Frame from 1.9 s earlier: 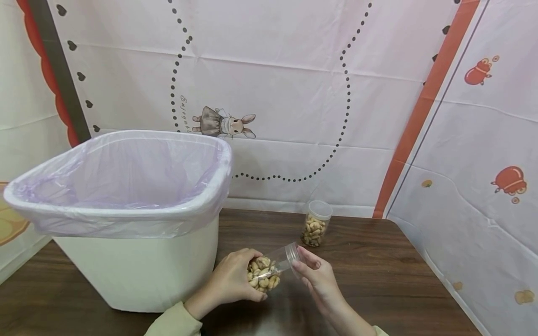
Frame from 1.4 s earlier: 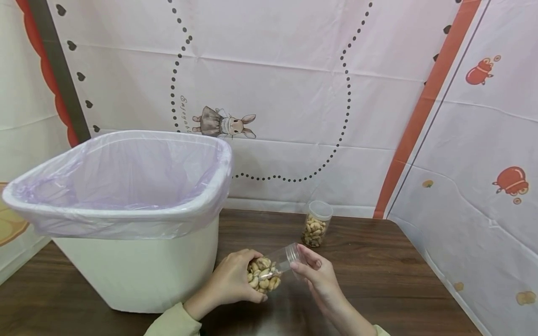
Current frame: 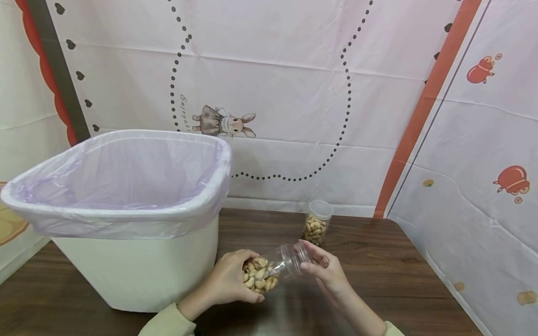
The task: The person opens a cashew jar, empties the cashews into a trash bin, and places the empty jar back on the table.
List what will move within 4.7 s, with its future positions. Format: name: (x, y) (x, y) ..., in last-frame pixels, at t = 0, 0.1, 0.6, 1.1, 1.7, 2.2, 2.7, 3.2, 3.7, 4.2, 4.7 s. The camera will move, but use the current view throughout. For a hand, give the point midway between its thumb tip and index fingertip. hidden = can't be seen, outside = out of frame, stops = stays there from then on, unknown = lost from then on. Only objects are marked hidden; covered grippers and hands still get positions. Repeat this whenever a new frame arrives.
clear plastic jar: (268, 269) (268, 269) (265, 267) (264, 267) (265, 266) (266, 266) (266, 266) (268, 266) (269, 264) (269, 261) (263, 258)
clear round jar lid: (302, 258) (302, 258) (305, 263) (301, 274) (297, 286) (294, 291) (294, 293) (297, 297) stops
right hand: (298, 254) (299, 254) (298, 261) (293, 272) (288, 286) (286, 296) (286, 298) (286, 288) (291, 271) (291, 251) (277, 228)

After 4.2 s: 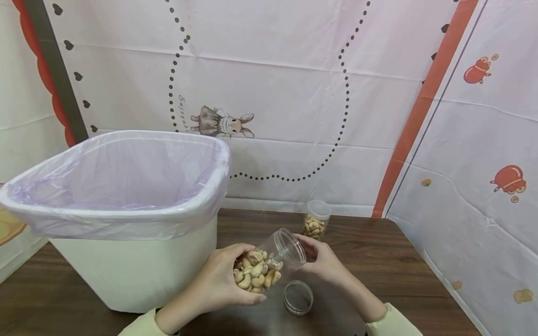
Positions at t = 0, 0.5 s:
right hand: (290, 251) (276, 228)

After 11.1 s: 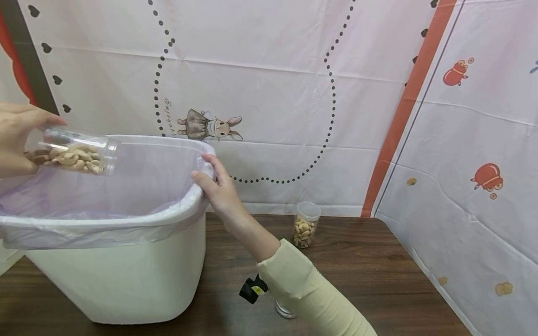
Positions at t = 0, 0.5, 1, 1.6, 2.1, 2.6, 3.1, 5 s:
clear plastic jar: (72, 152) (75, 152) (75, 153) (82, 155) (85, 158) (82, 153) hidden (68, 138)
bunch of cashews: (74, 158) (74, 159) (75, 160) (83, 162) (115, 181) hidden hidden hidden
left hand: (42, 140) (40, 138) (44, 139) (54, 142) (52, 141) (42, 138) unknown

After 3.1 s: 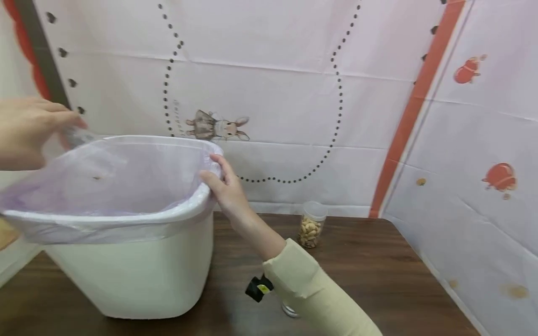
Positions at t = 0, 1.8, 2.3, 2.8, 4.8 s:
clear plastic jar: hidden (84, 139) (83, 133) (106, 127) (275, 222)
right hand: (204, 163) (207, 157) (221, 163) (245, 174) (295, 204)

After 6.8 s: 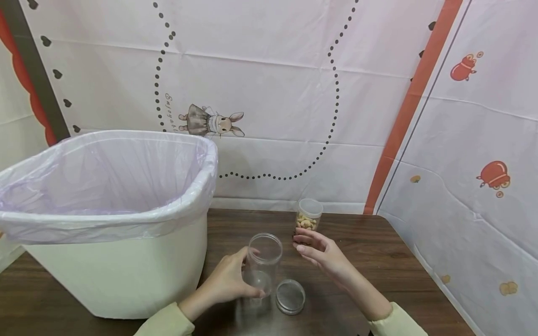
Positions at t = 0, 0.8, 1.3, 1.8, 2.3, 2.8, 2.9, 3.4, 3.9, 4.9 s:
clear plastic jar: (263, 266) (265, 278) stops
left hand: (258, 276) (259, 288) (259, 292) (243, 279) (247, 254) (249, 238) (250, 235) (255, 224) (267, 216) (280, 217)
right hand: (295, 240) (295, 244) (295, 245) (301, 242) (309, 235) (317, 225) (319, 222) (321, 209) (315, 206) (308, 205)

